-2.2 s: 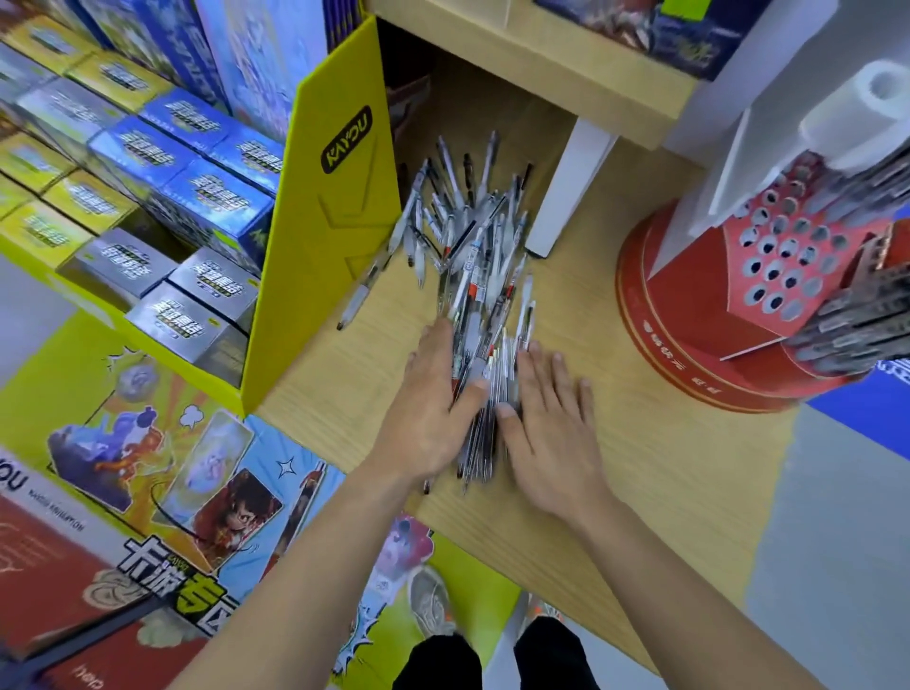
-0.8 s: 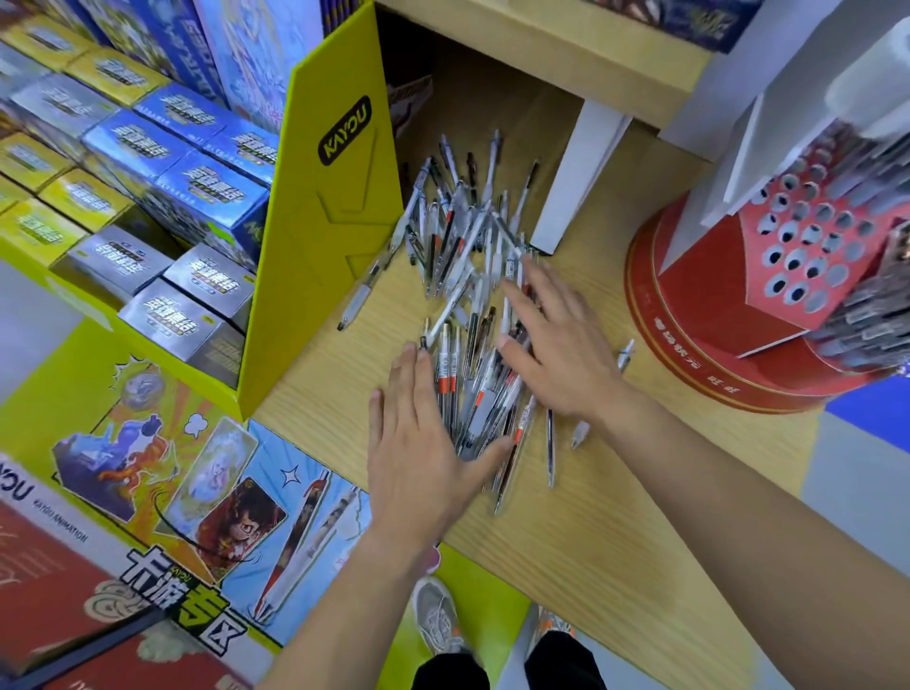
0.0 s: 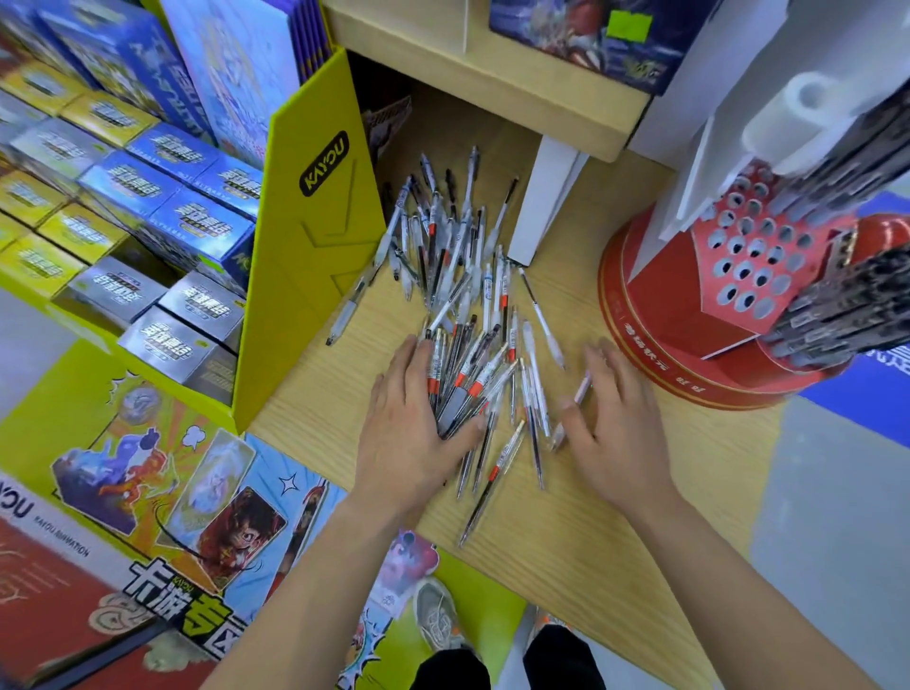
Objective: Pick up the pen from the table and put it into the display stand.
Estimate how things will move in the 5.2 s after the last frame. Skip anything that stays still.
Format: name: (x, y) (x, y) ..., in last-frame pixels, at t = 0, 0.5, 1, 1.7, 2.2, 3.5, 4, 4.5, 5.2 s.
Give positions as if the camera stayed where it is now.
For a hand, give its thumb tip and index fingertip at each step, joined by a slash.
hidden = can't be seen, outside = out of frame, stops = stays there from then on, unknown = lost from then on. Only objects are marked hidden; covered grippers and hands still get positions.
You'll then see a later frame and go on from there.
pile of loose pens: (464, 327) (472, 314) (467, 329) (471, 313) (473, 321) (468, 303) (467, 301) (463, 302) (462, 277)
bunch of gel pens: hidden hidden hidden hidden hidden (472, 374) (467, 369) (418, 375) (457, 414)
left hand: (487, 410)/(421, 337) (474, 379)/(446, 333) (472, 403)/(429, 351) (465, 406)/(430, 356) (478, 387)/(430, 344) (503, 376)/(431, 326) (486, 381)/(469, 346) (442, 375)/(437, 361) (486, 413)/(484, 390)
right hand: (569, 395)/(589, 348) (498, 401)/(517, 344) (502, 496)/(544, 410) (569, 450)/(587, 396) (533, 402)/(561, 346) (493, 433)/(511, 356) (496, 416)/(515, 344) (488, 401)/(521, 336) (458, 369)/(481, 360)

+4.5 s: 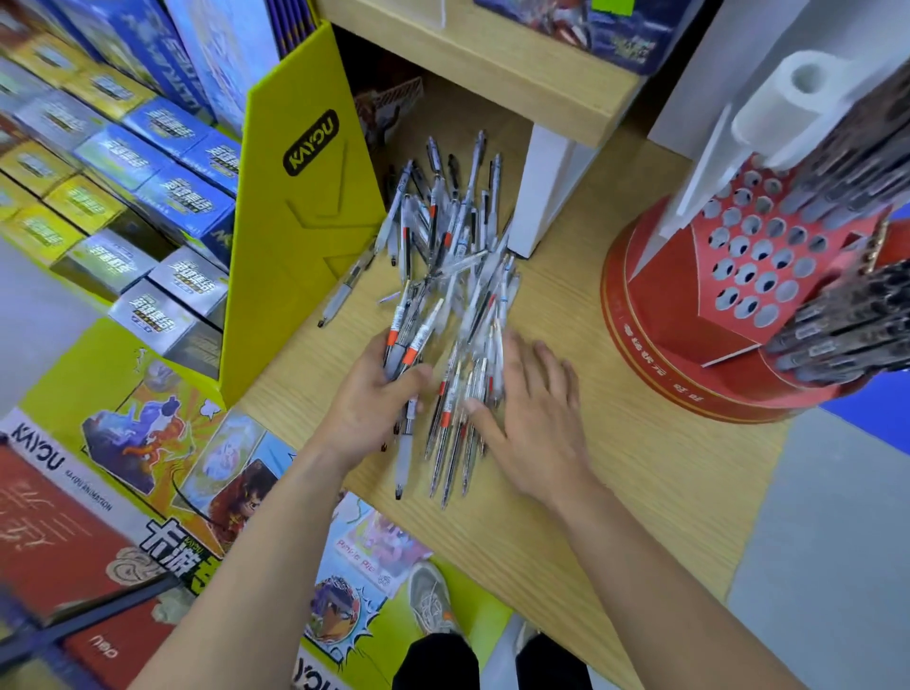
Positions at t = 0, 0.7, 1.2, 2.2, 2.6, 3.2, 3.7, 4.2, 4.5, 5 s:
pile of loose pens: (459, 292) (580, 346) stops
bunch of gel pens: (404, 363) (433, 405) (440, 405) (616, 548) outside outside outside outside outside outside
white pen with orange band: hidden hidden (485, 314) (825, 422) outside outside outside outside outside hidden
left hand: (427, 364)/(424, 349) (462, 406)/(463, 382) (459, 406)/(451, 359) (702, 543)/(573, 410) outside outside outside outside outside outside
right hand: (472, 393)/(513, 329) (434, 359)/(461, 352) (499, 284)/(497, 277) (820, 428)/(785, 364) outside outside outside outside outside outside

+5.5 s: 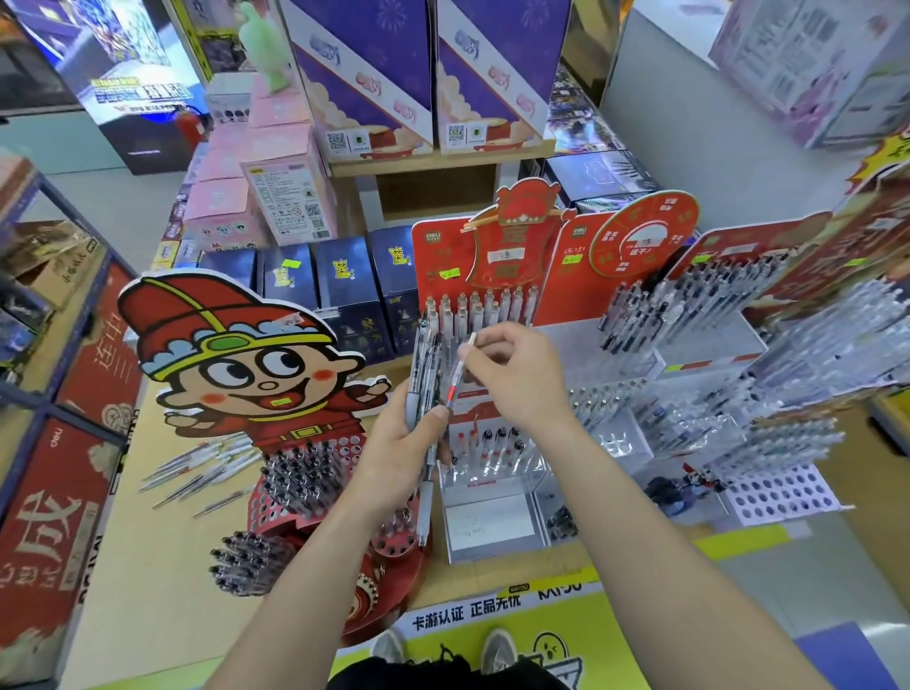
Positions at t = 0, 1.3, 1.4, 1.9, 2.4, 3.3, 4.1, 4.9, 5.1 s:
bunch of gel pens: (425, 398) (417, 413) (416, 413) (415, 408) (416, 410) (441, 415) (458, 414) (324, 489) (259, 509)
white pen with orange band: (458, 373) (502, 324) (501, 324) (504, 324) (505, 326) hidden hidden hidden hidden
clear pen with black top: hidden hidden hidden hidden hidden hidden (487, 374) (408, 407) (360, 455)
left hand: (441, 404)/(449, 389) (435, 416)/(441, 402) (434, 415)/(439, 400) (430, 408)/(432, 388) (436, 414)/(441, 402) (458, 421)/(461, 415) (483, 431)/(477, 420) (351, 497)/(347, 492) (286, 516)/(282, 508)
right hand: (463, 344)/(470, 346) (501, 309)/(501, 307) (500, 309)/(500, 304) (511, 310)/(506, 297) (513, 309)/(507, 297) (485, 348)/(486, 339) (498, 339)/(505, 334) (414, 379)/(416, 363) (358, 437)/(358, 423)

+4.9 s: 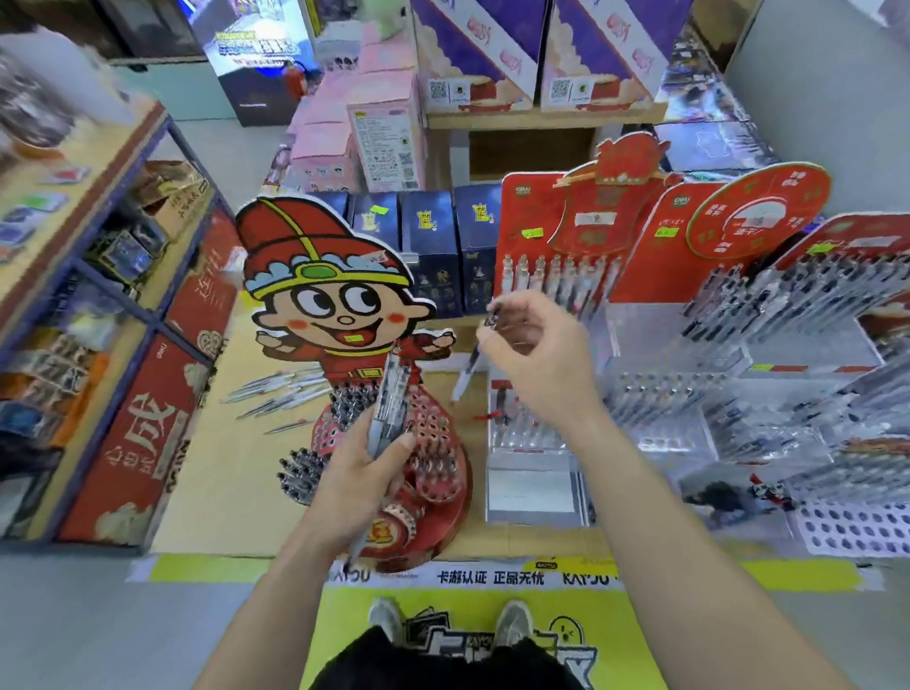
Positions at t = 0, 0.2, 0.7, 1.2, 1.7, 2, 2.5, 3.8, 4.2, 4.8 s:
bunch of gel pens: (385, 420) (328, 427) (311, 439) (338, 479) (346, 493) (342, 494) (345, 491) stops
clear pen with black top: (475, 356) (422, 394) (409, 429) (436, 468) (442, 483) (437, 483) (440, 482) (433, 479) stops
left hand: (409, 432)/(405, 427) (350, 438)/(346, 430) (329, 458)/(326, 453) (355, 498)/(357, 485) (362, 513)/(367, 497) (358, 514)/(359, 501) (360, 514)/(359, 509) (372, 511)/(365, 514) (367, 511)/(359, 514) (364, 507)/(369, 497)
right hand: (484, 329)/(489, 314) (423, 378)/(425, 364) (412, 411)/(411, 396) (453, 461)/(446, 444) (453, 486)/(449, 468) (442, 481)/(443, 466) (438, 477)/(447, 469) (437, 462)/(435, 452) (439, 470)/(433, 458) (434, 475)/(433, 470)

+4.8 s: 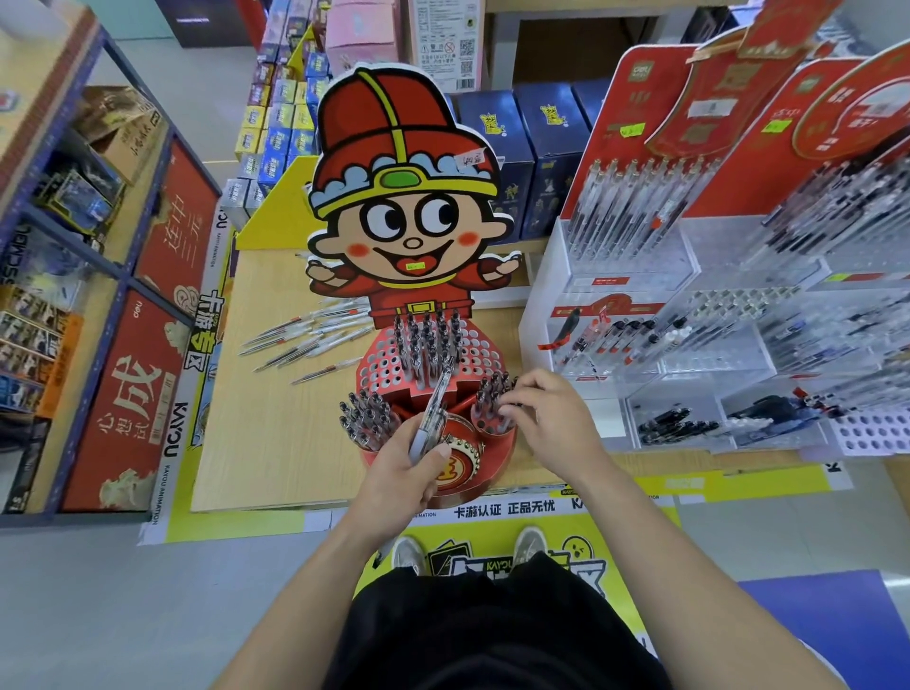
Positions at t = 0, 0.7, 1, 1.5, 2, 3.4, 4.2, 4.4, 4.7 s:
bunch of gel pens: (428, 427) (434, 422) (438, 419) (465, 425) (419, 449) (421, 430) (418, 423) (445, 413) (512, 397)
clear pen with black top: hidden hidden hidden (470, 392) (501, 378) (490, 417) (490, 416) hidden hidden
white pen with orange band: hidden hidden hidden hidden (424, 426) (423, 407) (416, 400) (445, 390) (507, 372)
left hand: (447, 443)/(449, 432) (455, 438)/(455, 433) (459, 441)/(456, 444) (483, 452)/(481, 446) (437, 461)/(440, 439) (438, 442)/(445, 430) (434, 433)/(437, 441) (459, 427)/(467, 429) (524, 416)/(525, 417)
right hand: (504, 407)/(500, 403) (500, 409)/(495, 398) (493, 392)/(490, 374) (465, 367)/(468, 356) (515, 338)/(510, 332) (487, 418)/(489, 413) (487, 422)/(491, 415) (494, 383)/(491, 370) (514, 347)/(509, 336)

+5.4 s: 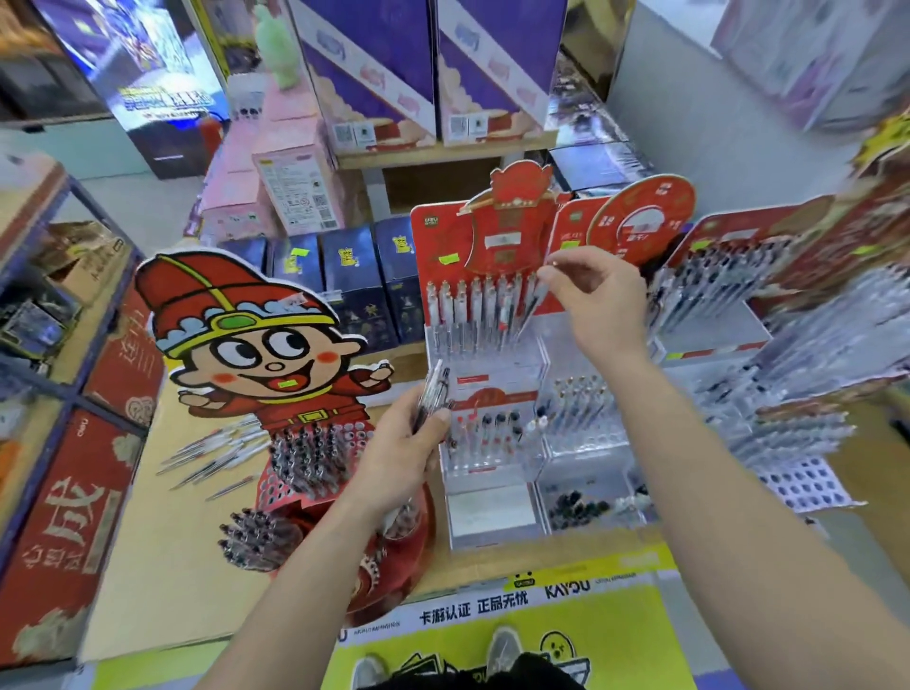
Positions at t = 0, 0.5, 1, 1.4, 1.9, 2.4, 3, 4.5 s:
bunch of gel pens: (429, 404) (432, 399) (435, 393) (441, 389) (464, 392) (460, 408) (450, 391) (416, 436)
white and clear pen: hidden hidden hidden hidden (466, 377) (550, 287) (549, 294) hidden
left hand: (445, 406)/(458, 396) (449, 401)/(462, 384) (447, 397)/(459, 375) (455, 396)/(465, 384) (480, 395)/(485, 362) (467, 413)/(480, 420) (455, 393)/(465, 397) (424, 438)/(436, 432)
right hand: (544, 267)/(545, 261) (550, 259)/(553, 250) (522, 291)/(526, 284) (506, 298)/(516, 288) (465, 354)/(466, 357) (568, 262)/(562, 241) (565, 269)/(556, 246) (425, 416)/(426, 411)

